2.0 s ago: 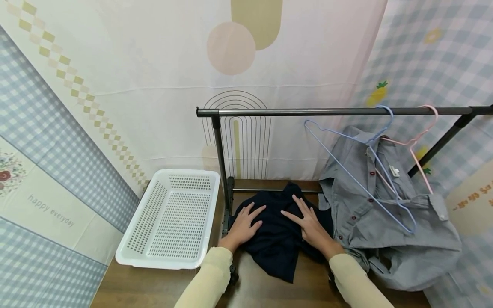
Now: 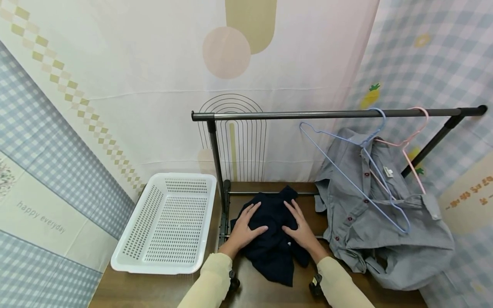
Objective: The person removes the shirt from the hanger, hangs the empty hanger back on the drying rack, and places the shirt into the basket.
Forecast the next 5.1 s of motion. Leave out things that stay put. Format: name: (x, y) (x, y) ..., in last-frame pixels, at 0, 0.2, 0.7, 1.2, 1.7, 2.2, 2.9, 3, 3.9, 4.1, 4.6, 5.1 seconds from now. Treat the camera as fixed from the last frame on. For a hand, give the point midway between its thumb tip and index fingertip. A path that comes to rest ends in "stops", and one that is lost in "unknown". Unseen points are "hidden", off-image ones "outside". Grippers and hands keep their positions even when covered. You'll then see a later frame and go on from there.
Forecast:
navy blue shirt: (273, 233) (273, 233) (272, 234) (272, 235) (275, 230) (277, 223) (267, 224) (265, 224) (229, 218) (222, 218) (216, 217) (208, 219)
left hand: (265, 214) (266, 213) (267, 209) (267, 205) (269, 202) (269, 197) (262, 196) (260, 197) (222, 190) (215, 190) (207, 186) (200, 188)
right hand: (285, 213) (282, 213) (279, 210) (277, 208) (281, 203) (283, 198) (275, 197) (272, 198) (235, 193) (228, 193) (219, 190) (212, 192)

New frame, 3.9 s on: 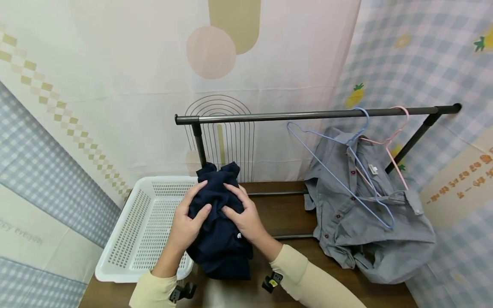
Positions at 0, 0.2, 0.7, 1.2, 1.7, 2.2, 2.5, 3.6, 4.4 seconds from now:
navy blue shirt: (219, 222) (211, 222) (205, 221) (196, 223) (186, 222) (172, 217) (172, 220) (173, 225) (170, 225)
left hand: (210, 194) (204, 193) (195, 189) (187, 191) (176, 184) (159, 180) (160, 184) (194, 196) (203, 211)
right hand: (224, 195) (217, 195) (208, 193) (201, 196) (188, 188) (186, 186) (190, 200) (258, 212) (288, 212)

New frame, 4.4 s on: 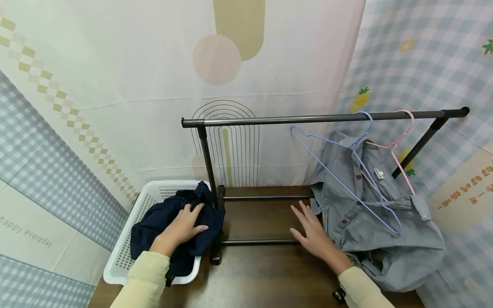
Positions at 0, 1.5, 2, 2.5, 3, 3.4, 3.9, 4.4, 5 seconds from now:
navy blue shirt: (176, 228) (174, 232) (174, 232) (171, 234) stops
left hand: (207, 214) (184, 215) (196, 202) (203, 205) (201, 209) (201, 212) (200, 213) (196, 207) (187, 216)

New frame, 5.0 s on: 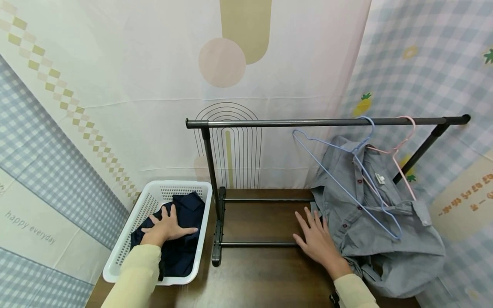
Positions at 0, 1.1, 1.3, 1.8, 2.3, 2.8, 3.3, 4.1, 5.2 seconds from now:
left hand: (187, 216) (190, 220) (190, 219) (189, 210) (182, 217) (186, 224) (184, 222) (202, 220) (201, 229)

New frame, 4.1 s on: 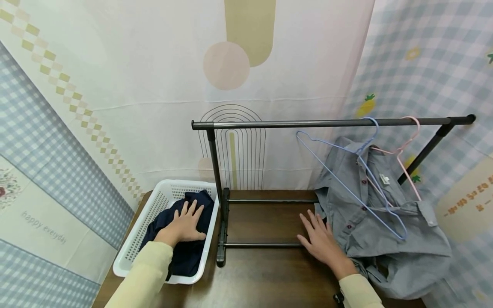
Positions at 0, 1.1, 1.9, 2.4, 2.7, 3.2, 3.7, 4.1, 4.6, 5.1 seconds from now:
left hand: (206, 220) (206, 229) (210, 197) (210, 199) (209, 203) (207, 208) (207, 207) (194, 204) (185, 213) (189, 220)

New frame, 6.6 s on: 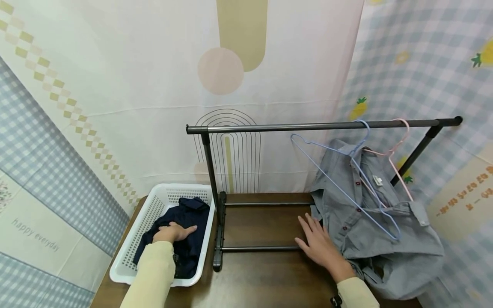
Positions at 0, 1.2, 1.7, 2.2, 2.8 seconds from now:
left hand: (185, 224) (205, 204) (223, 206) (238, 209) unknown
right hand: (300, 227) (305, 218) (319, 213) (352, 206) (406, 192)

